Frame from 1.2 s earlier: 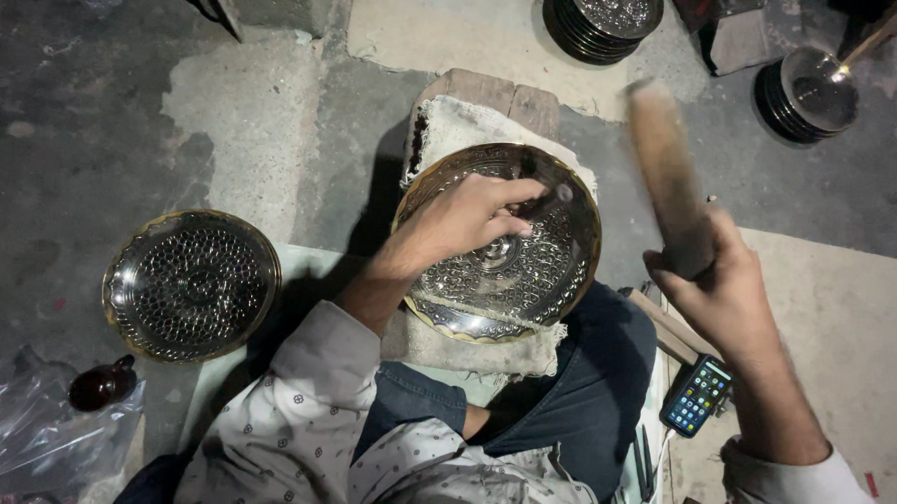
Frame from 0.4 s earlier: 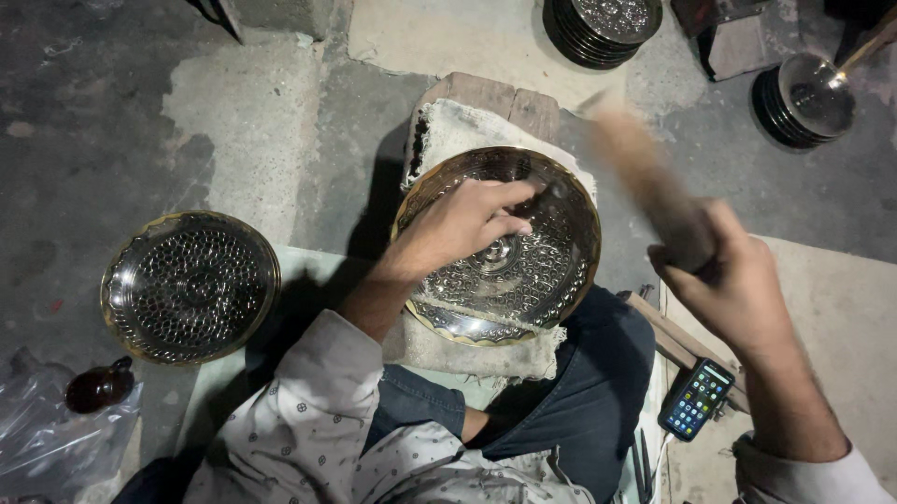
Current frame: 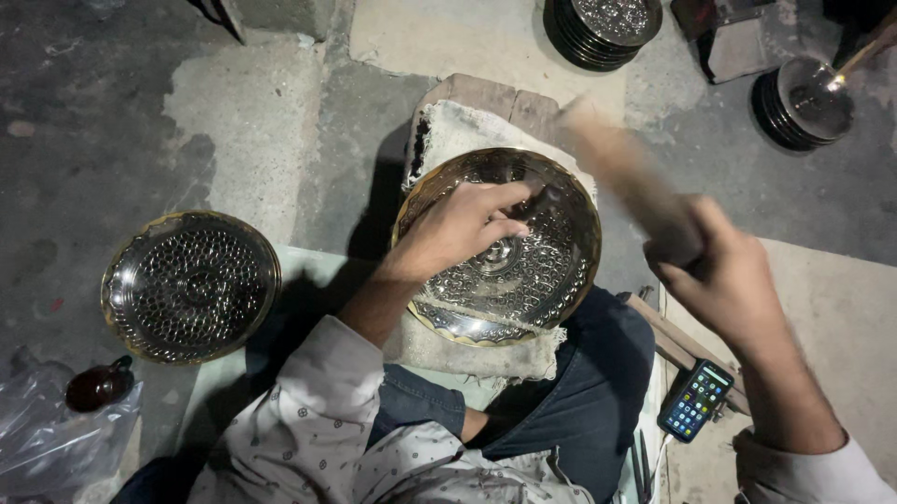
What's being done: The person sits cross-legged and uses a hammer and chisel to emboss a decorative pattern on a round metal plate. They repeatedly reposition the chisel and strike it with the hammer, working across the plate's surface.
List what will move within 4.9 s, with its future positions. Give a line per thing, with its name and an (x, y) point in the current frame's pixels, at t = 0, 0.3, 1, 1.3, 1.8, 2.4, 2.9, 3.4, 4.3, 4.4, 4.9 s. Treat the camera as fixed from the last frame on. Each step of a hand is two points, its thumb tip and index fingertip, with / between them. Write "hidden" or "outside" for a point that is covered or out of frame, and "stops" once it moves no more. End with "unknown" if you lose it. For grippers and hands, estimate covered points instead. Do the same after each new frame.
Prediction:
wooden hammering stick: (635, 185) (647, 182) (608, 198) (631, 174) (677, 145) (623, 180) (638, 165) (658, 145) (665, 128) (601, 163) (691, 345)
small metal chisel: (533, 195) (537, 192) (519, 199) (518, 193) (525, 194) (519, 191) (513, 189) (513, 191) (506, 191) (504, 191) (276, 265)
left hand: (527, 230)/(531, 201) (529, 226)/(529, 201) (525, 226)/(530, 194) (524, 226)/(526, 189) (523, 225)/(524, 188) (520, 223)/(518, 192) (517, 222)/(510, 194) (515, 220)/(507, 194) (508, 219)/(506, 185) (510, 218)/(506, 187) (324, 272)/(321, 272)
right hand: (652, 260)/(674, 204) (655, 255)/(680, 199) (671, 251)/(674, 203) (658, 246)/(677, 184) (652, 237)/(676, 188) (670, 239)/(682, 187) (673, 238)/(690, 175) (660, 220)/(689, 175) (652, 215)/(686, 158) (663, 221)/(671, 166) (659, 394)/(668, 370)

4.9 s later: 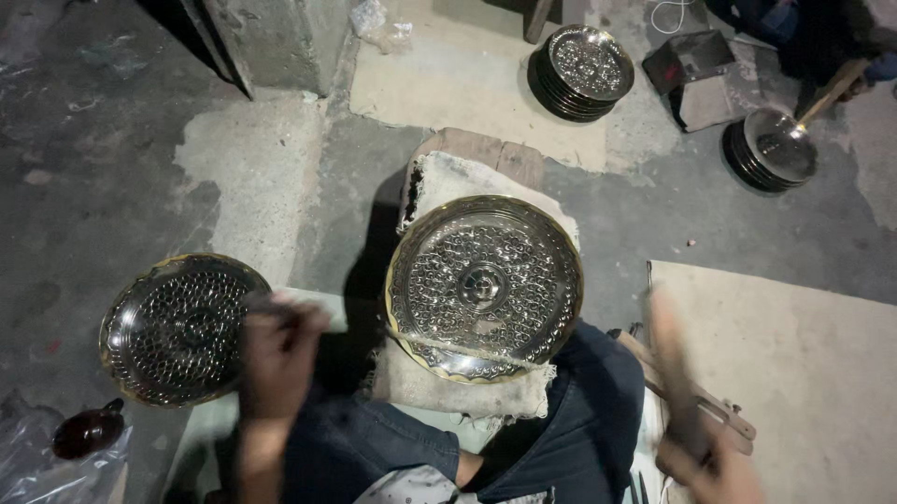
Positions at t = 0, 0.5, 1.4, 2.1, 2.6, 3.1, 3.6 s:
wooden hammering stick: (676, 381) (467, 465) stops
small metal chisel: (273, 307) (296, 339) (334, 323) (340, 319) (340, 317) (340, 318) (366, 293)
left hand: (320, 313)/(317, 313) (323, 346)/(321, 341) (357, 312)/(362, 313) (361, 312)/(365, 313) (361, 308)/(364, 310) (361, 311)/(365, 313) (386, 291)/(376, 271)
right hand: (654, 434)/(662, 408) (547, 486)/(545, 460) (584, 311)/(594, 305) (587, 307)/(594, 301) (588, 305)/(594, 300) (590, 307)/(597, 303) (590, 272)/(588, 290)

